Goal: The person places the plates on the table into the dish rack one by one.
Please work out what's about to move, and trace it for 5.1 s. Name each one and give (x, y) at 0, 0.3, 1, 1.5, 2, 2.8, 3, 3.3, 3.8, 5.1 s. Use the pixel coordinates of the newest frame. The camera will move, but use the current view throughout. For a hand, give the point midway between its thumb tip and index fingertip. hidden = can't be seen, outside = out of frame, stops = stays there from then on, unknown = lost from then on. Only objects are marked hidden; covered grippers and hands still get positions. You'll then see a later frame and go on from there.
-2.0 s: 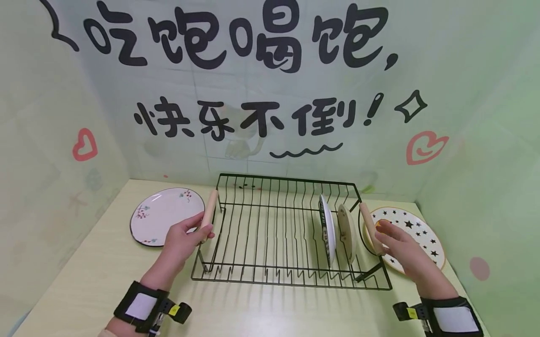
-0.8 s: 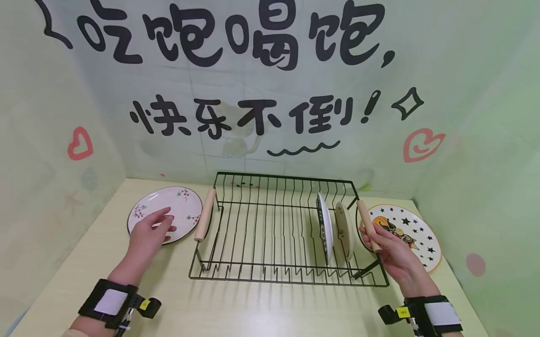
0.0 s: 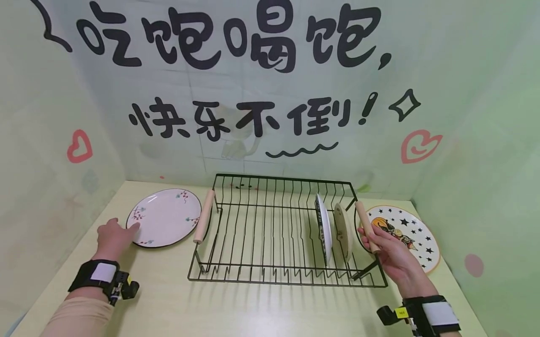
white floral plate with dark rim: (164, 217) (163, 218) (162, 217) (153, 217) (151, 214) (156, 204) (165, 203) (179, 204) (207, 213) (251, 255)
left hand: (128, 221) (138, 230) (134, 229) (127, 230) (126, 230) (130, 219) (137, 217) (149, 213) (172, 218) (215, 243)

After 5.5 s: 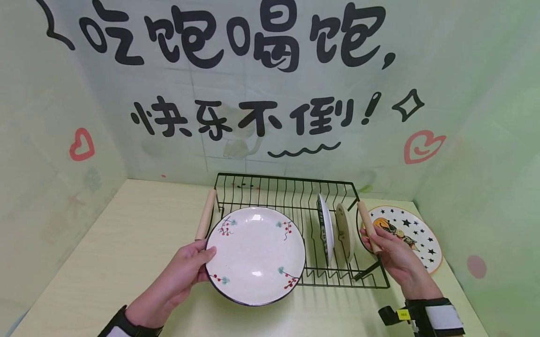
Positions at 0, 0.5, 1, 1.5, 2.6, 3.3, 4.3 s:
white floral plate with dark rim: (255, 256) (256, 254) (256, 255) (263, 255) (274, 251) (292, 244) (319, 216)
left hand: (217, 242) (219, 241) (219, 242) (223, 244) (231, 241) (219, 222) (203, 217)
right hand: (362, 226) (373, 218) (336, 237) (308, 247) (313, 240) (331, 232) (352, 206)

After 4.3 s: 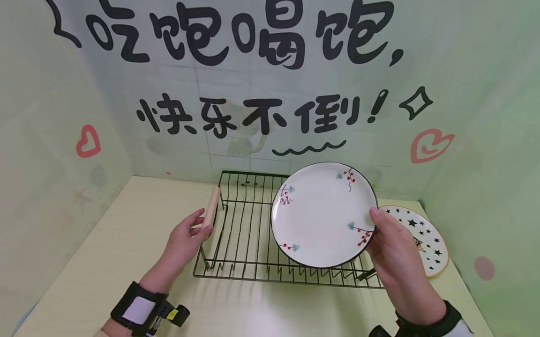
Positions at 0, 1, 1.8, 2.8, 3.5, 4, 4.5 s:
white floral plate with dark rim: (324, 215) (319, 185) (308, 190) (310, 212) (307, 222) (306, 226) (304, 228)
right hand: (357, 205) (334, 158) (306, 163) (304, 174) (302, 182) (302, 185) (302, 190)

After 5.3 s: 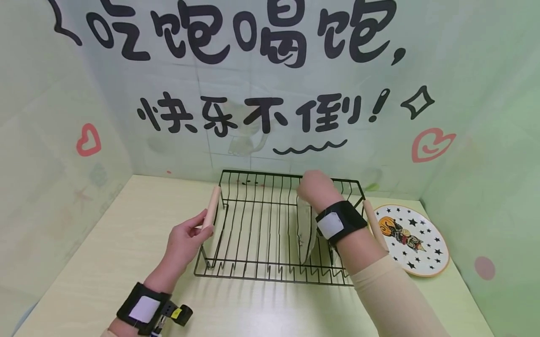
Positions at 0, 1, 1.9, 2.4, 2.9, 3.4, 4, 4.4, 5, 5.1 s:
right hand: (302, 191) (294, 192) (295, 194) (298, 196) (292, 196) (288, 196) (294, 200) (301, 199) (302, 194) (301, 190)

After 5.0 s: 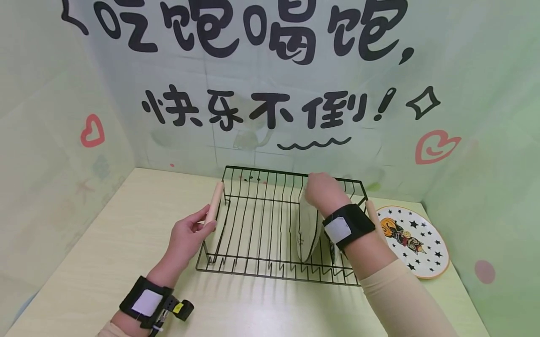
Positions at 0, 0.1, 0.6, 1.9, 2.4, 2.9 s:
right hand: (307, 190) (305, 186) (294, 195) (287, 201) (289, 191) (336, 174)

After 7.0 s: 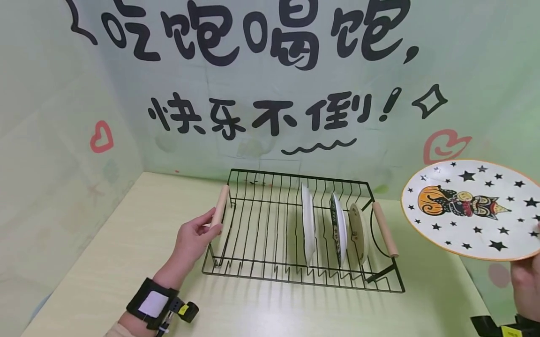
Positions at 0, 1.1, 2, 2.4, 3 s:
orange-rimmed Halloween cat plate: (474, 209) hidden (401, 168) (342, 168) (293, 171)

